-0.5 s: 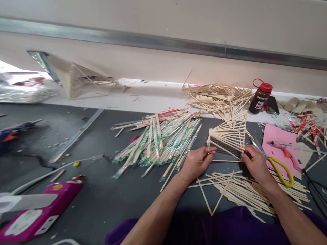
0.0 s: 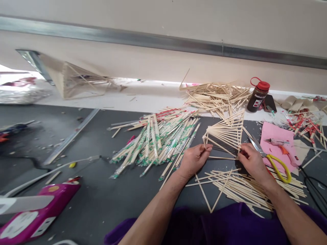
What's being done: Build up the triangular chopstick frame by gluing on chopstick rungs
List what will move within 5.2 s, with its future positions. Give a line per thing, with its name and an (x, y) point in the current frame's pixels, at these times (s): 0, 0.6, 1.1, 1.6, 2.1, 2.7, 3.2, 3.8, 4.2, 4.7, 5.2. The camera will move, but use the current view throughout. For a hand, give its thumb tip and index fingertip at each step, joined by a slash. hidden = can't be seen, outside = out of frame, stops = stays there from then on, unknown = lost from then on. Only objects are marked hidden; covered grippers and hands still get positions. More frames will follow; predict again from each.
bare wooden chopstick: (222, 191) (222, 191) (222, 191) (222, 191) (222, 191) (222, 191) (222, 191) (221, 189) (221, 186) (242, 162) (241, 160)
left hand: (209, 149)/(212, 148) (209, 149)/(212, 148) (209, 149)/(212, 148) (209, 148)/(212, 146) (211, 148)/(211, 145) (208, 170)/(208, 169) (197, 165)/(194, 174) (198, 173)/(197, 173) (180, 172)/(181, 174) (210, 176)/(214, 166) (209, 174)/(210, 172)
right hand: (240, 153)/(237, 150) (244, 149)/(243, 143) (248, 160)/(246, 167) (217, 184)/(217, 193) (204, 218)/(211, 214) (234, 168)/(233, 174) (221, 200)/(220, 201) (223, 186)/(221, 185) (224, 185)/(223, 186) (241, 166)/(239, 168) (243, 164)/(241, 167)

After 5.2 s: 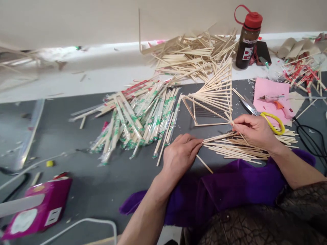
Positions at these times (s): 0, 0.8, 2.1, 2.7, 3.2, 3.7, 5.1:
bare wooden chopstick: (231, 123) (215, 147) (218, 152) (218, 151) (218, 168) (209, 166) (205, 168)
left hand: (201, 143)/(202, 141) (211, 158)/(210, 158) (217, 163)/(217, 163) (218, 161)/(218, 161) (222, 164)/(215, 169) (217, 160)/(212, 165) (213, 161)/(208, 166)
right hand: (234, 127)/(233, 130) (231, 134)/(230, 138) (235, 128)/(230, 131) (230, 131)/(229, 133) (230, 140)/(229, 145) (226, 143)/(223, 143) (232, 134)/(232, 140)

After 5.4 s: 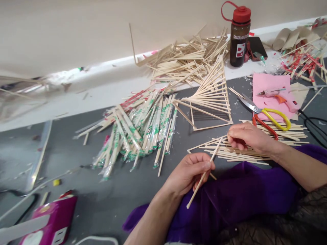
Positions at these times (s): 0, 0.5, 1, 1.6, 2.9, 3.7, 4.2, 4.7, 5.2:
bare wooden chopstick: (204, 174) (211, 173) (216, 173) (211, 169) (193, 148) (196, 147) (186, 152) (192, 151) (192, 150)
left hand: (213, 163)/(211, 169) (220, 165)/(216, 170) (223, 165)/(219, 171) (217, 160)/(217, 166) (193, 144)/(195, 144) (201, 147)/(201, 146) (192, 155)/(195, 152) (197, 154)/(199, 151) (195, 152)/(199, 149)
right hand: (229, 137)/(231, 144) (226, 143)/(224, 143) (227, 141)/(224, 144) (229, 134)/(227, 138) (221, 152)/(220, 155) (223, 156)/(226, 165) (226, 148)/(229, 154) (255, 74)/(252, 73) (257, 69)/(252, 71)

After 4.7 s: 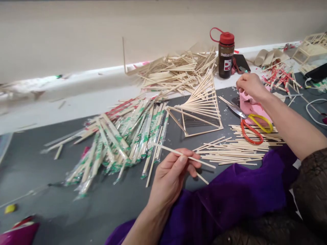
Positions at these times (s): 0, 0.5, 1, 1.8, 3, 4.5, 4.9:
triangular chopstick frame: (201, 106) (201, 106) (201, 106) (201, 106) (200, 103) (200, 99) (200, 99)
bare wooden chopstick: (184, 155) (184, 154) (183, 157) (198, 117) (191, 121) stops
left hand: (188, 157)/(191, 155) (187, 155)/(190, 153) (188, 158)/(191, 155) (145, 118)/(134, 107) (177, 105)/(177, 106) (163, 129)/(149, 127) (176, 132)/(177, 131)
right hand: (239, 85)/(237, 85) (241, 81)/(237, 83) (203, 164)/(204, 166) (229, 128)/(222, 129) (220, 122)/(217, 125) (219, 125)/(216, 129) (220, 126)/(216, 129)

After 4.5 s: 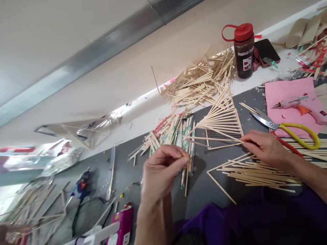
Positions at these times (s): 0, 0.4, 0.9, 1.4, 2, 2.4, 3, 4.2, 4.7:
bare wooden chopstick: (214, 140) (215, 138) (215, 138) (212, 139) (209, 141) stops
left hand: (190, 158)/(179, 157) (202, 155)/(203, 151) (213, 163)/(212, 157) (187, 143)/(184, 130) (191, 140)/(192, 129) (192, 137)/(192, 130) (191, 135)/(192, 131) (192, 134)/(193, 131) (191, 144)/(187, 140)
right hand: (245, 143)/(242, 146) (245, 144)/(242, 147) (246, 145)/(242, 148) (241, 139)/(238, 144) (239, 140)/(236, 145) (240, 139)/(236, 144) (239, 140)/(236, 145) (241, 139)/(236, 141) (239, 140)/(234, 142)

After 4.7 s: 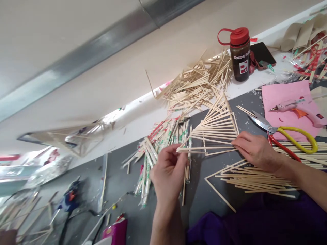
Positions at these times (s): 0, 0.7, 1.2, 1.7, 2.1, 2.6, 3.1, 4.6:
left hand: (188, 151)/(184, 146) (219, 154)/(219, 148) (216, 147)/(214, 139) (217, 143)/(216, 143) (221, 142)/(217, 142) (220, 142)/(215, 143) (221, 140)/(217, 142) (220, 139)/(215, 142)
right hand: (238, 145)/(233, 147) (243, 144)/(237, 146) (244, 144)/(240, 148) (241, 144)/(237, 147) (240, 145)/(236, 147) (239, 145)/(236, 147) (246, 134)/(240, 132) (243, 140)/(239, 143)

